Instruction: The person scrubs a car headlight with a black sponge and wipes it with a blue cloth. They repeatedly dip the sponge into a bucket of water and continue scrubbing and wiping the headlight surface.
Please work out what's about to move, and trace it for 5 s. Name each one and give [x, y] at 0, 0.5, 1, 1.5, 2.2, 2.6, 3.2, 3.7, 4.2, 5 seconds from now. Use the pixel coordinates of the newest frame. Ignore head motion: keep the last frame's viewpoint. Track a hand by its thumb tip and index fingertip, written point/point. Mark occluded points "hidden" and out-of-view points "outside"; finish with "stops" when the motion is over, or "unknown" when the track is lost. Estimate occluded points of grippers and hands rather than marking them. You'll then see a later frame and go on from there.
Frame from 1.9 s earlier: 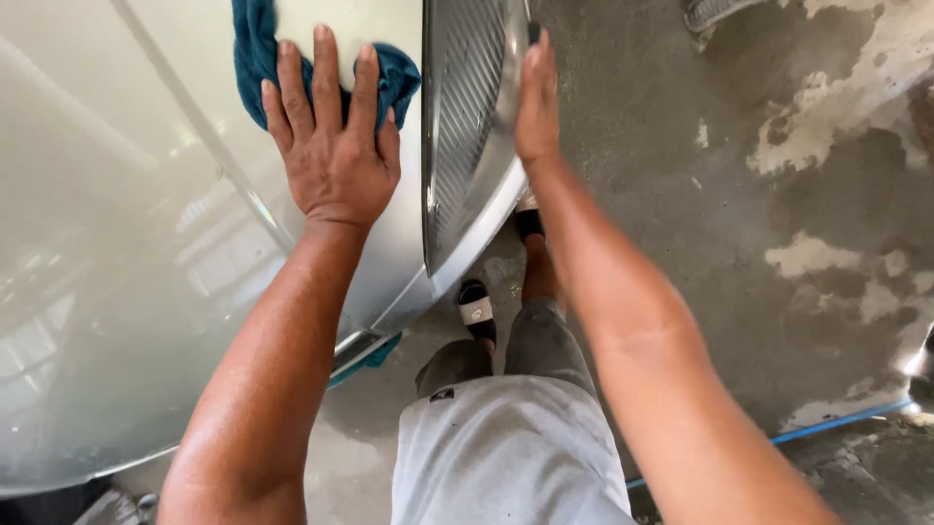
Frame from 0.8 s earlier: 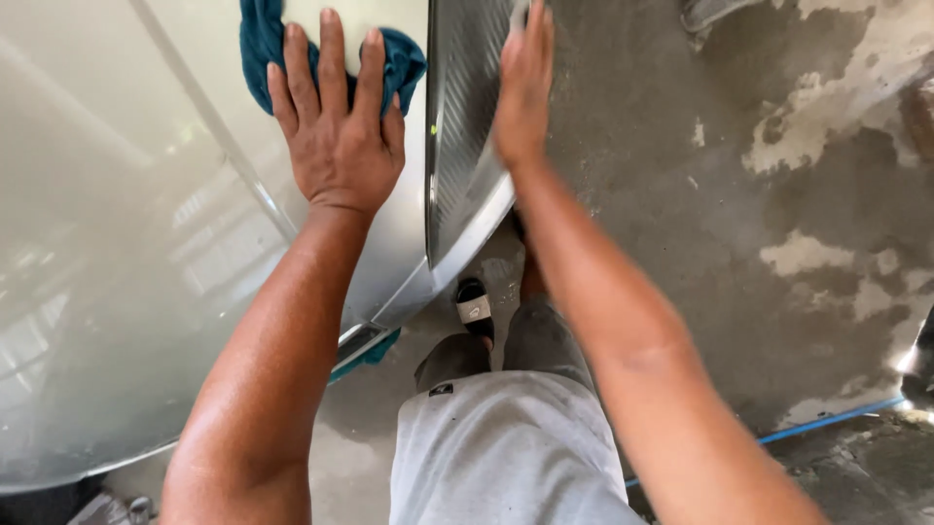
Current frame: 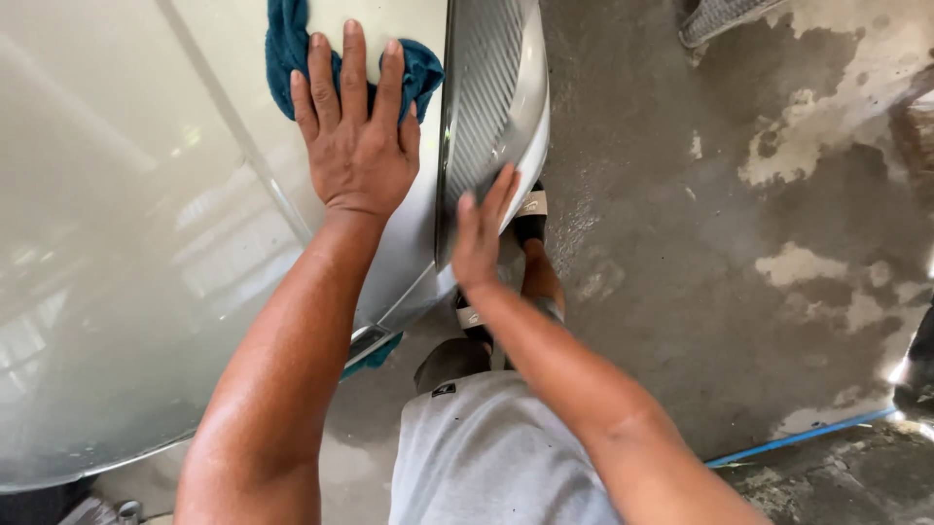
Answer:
blue cloth: [341, 70] [341, 72] [343, 76] [345, 70] [345, 68] [344, 69] [342, 73] [346, 72] [345, 74] [478, 51]
black sponge: [496, 187] [502, 173] hidden hidden hidden hidden hidden hidden hidden [570, 200]
left hand: [409, 108]/[395, 46] [406, 107]/[396, 43] [407, 114]/[395, 48] [409, 108]/[395, 43] [411, 108]/[397, 45] [410, 109]/[399, 47] [409, 112]/[397, 48] [410, 111]/[397, 48] [410, 111]/[396, 46] [525, 117]/[541, 60]
right hand: [477, 189]/[516, 160] [487, 183]/[523, 156] [493, 145]/[536, 116] [504, 96]/[547, 62] [544, 86]/[550, 72] [557, 47]/[530, 49] [499, 25]/outside [486, 34]/outside [472, 84]/[514, 21] [572, 182]/[567, 156]

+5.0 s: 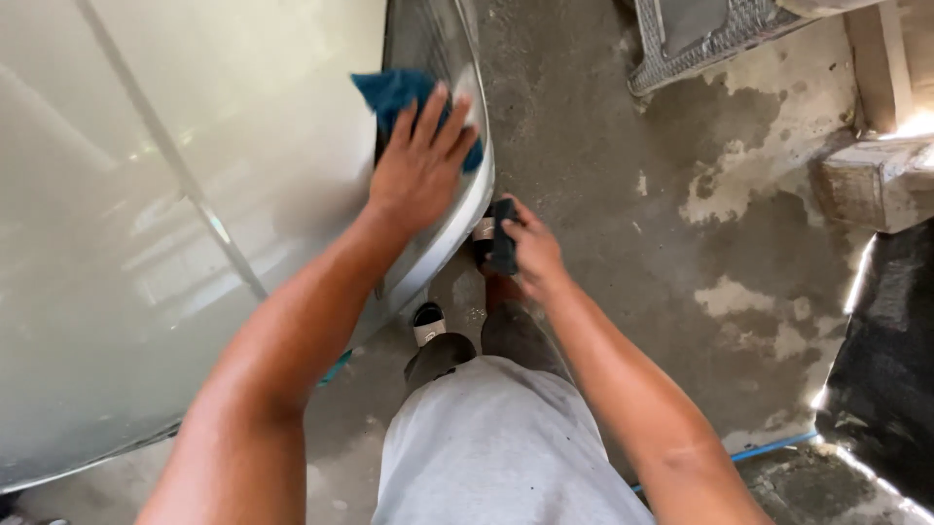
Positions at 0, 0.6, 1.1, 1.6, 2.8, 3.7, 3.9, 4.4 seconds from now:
blue cloth: [412, 108] [448, 220] [443, 61] [462, 122] [394, 371] [685, 413] [792, 403] [920, 354]
black sponge: [504, 238] [530, 234] [539, 232] [531, 236] [493, 385] [760, 445] [857, 431] outside
left hand: [454, 166]/[468, 119] [425, 282]/[432, 254] [469, 141]/[467, 111] [467, 194]/[467, 166] [380, 379]/[387, 358] [686, 423]/[690, 382] [807, 420]/[794, 355] outside
right hand: [504, 222]/[502, 197] [534, 219]/[532, 194] [537, 218]/[535, 193] [531, 223]/[528, 196] [499, 379]/[492, 334] [777, 441]/[785, 416] [872, 432]/[887, 412] outside

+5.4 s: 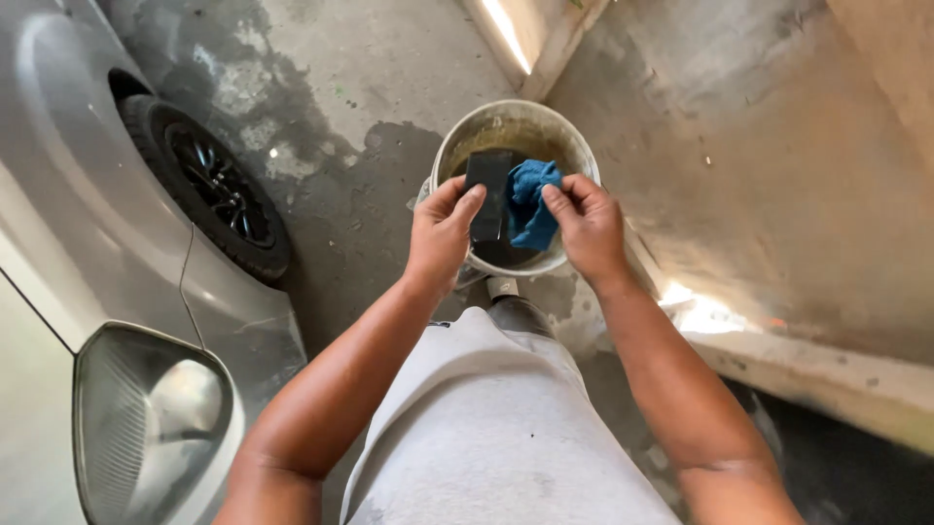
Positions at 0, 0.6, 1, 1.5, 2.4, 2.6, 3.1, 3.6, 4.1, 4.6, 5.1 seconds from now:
blue cloth: [533, 203] [526, 215] [523, 222] [520, 229] [511, 174] [507, 195] [552, 163] [497, 161] [365, 249] [214, 387] [81, 408]
black sponge: [487, 194] [478, 219] [477, 239] [472, 236] [494, 228] [483, 231] [512, 169] [519, 205] [390, 274] [251, 407] [185, 461]
left hand: [481, 192]/[489, 180] [472, 212]/[476, 210] [471, 233]/[474, 231] [469, 231]/[466, 227] [494, 215]/[490, 217] [480, 221]/[473, 223] [517, 178]/[512, 176] [508, 186]/[509, 181] [379, 269]/[381, 262] [234, 408]/[236, 402] [174, 467]/[182, 463]
right hand: [549, 191]/[552, 203] [542, 194]/[540, 177] [504, 213]/[494, 194] [535, 226]/[521, 221] [523, 158]/[536, 153] [521, 217]/[518, 197] [567, 126]/[560, 125] [489, 143]/[489, 157] [357, 265]/[351, 234] [212, 395]/[187, 384] [122, 407]/[75, 429]

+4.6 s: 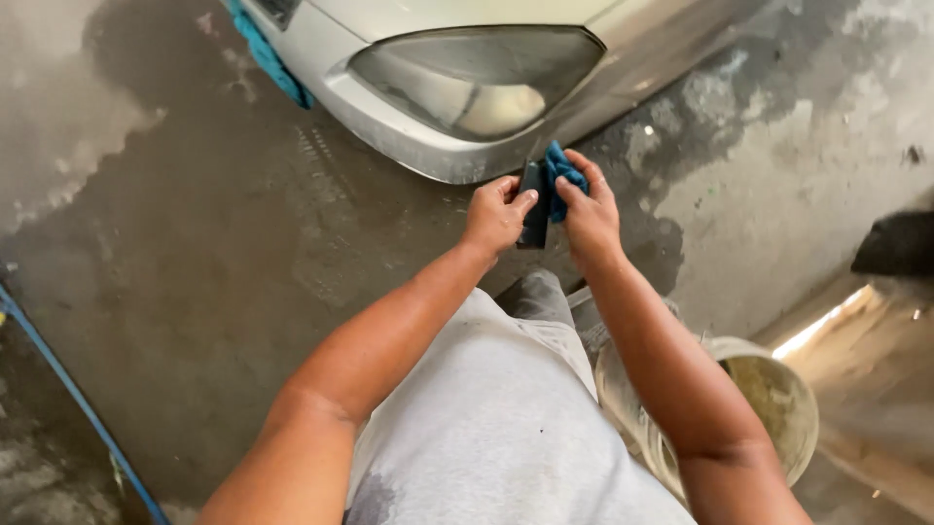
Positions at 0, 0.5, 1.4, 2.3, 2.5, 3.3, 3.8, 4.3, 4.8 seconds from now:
blue cloth: [563, 178] [523, 41] [501, 59] outside outside outside outside outside outside
black sponge: [533, 206] [457, 130] [447, 153] [453, 53] [458, 50] [456, 44] [466, 42] stops
left hand: [535, 192]/[535, 191] [454, 123]/[451, 126] [445, 154]/[431, 147] [471, 58]/[439, 58] [491, 55]/[460, 46] [478, 53]/[443, 39] [494, 48]/[456, 37] stops
right hand: [559, 179]/[565, 152] [519, 76]/[502, 35] [521, 95]/[482, 81] outside outside outside outside outside outside

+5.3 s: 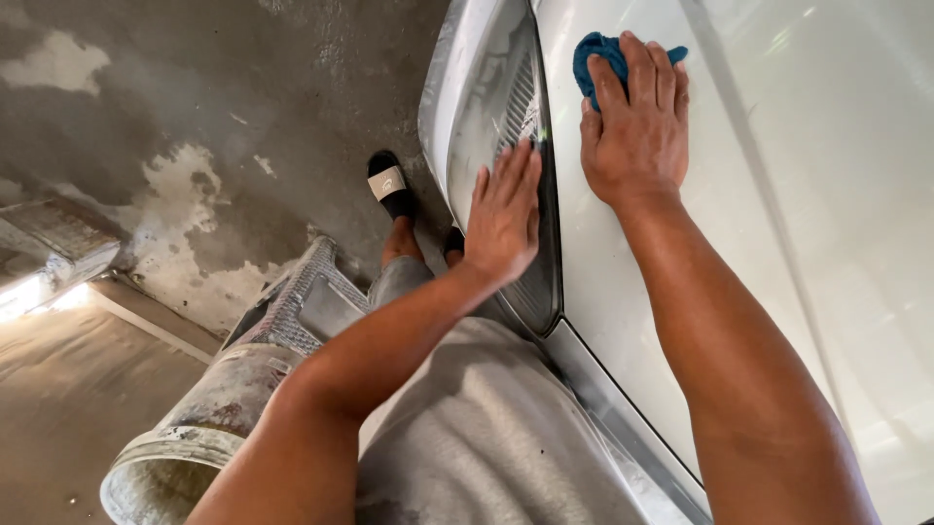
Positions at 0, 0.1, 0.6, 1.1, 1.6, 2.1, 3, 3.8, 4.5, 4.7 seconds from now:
black sponge: [533, 152] hidden hidden hidden [496, 160] [496, 195] hidden [525, 203] [520, 62] [527, 169]
left hand: [527, 187]/[531, 131] [522, 132]/[524, 76] [532, 123]/[525, 76] [526, 163]/[519, 115] [502, 199]/[496, 156] [523, 231]/[500, 183] [566, 133]/[515, 71] [569, 261]/[530, 188] [556, 113]/[517, 59] [558, 222]/[525, 155]

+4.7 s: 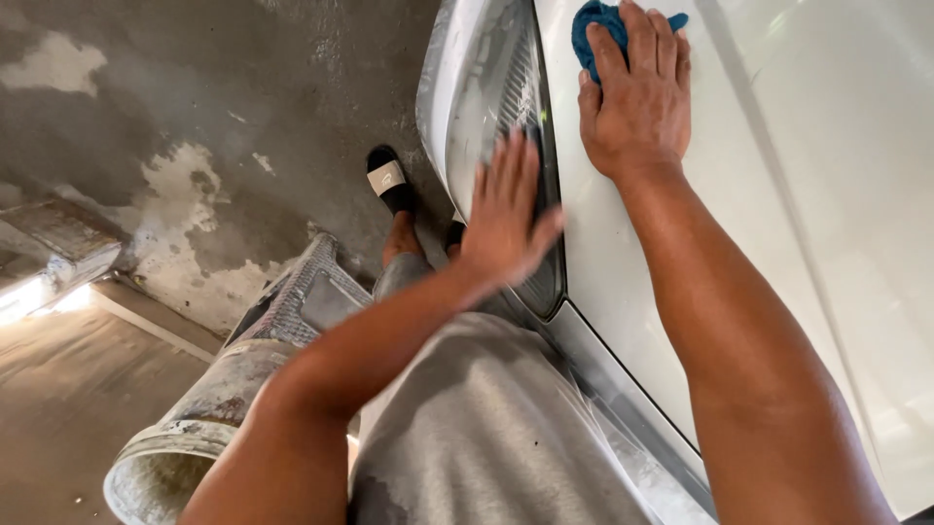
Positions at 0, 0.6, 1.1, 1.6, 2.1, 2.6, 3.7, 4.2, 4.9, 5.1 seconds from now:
black sponge: [528, 146] [524, 153] [522, 84] [525, 46] [526, 63] [510, 55] [513, 37] [492, 88] [481, 81] [483, 208]
left hand: [561, 199]/[526, 132] [558, 204]/[519, 137] [563, 147]/[522, 79] [574, 127]/[533, 61] [556, 130]/[517, 70] [550, 105]/[507, 54] [553, 91]/[507, 37] [535, 141]/[486, 88] [523, 127]/[475, 83] [524, 257]/[482, 189]

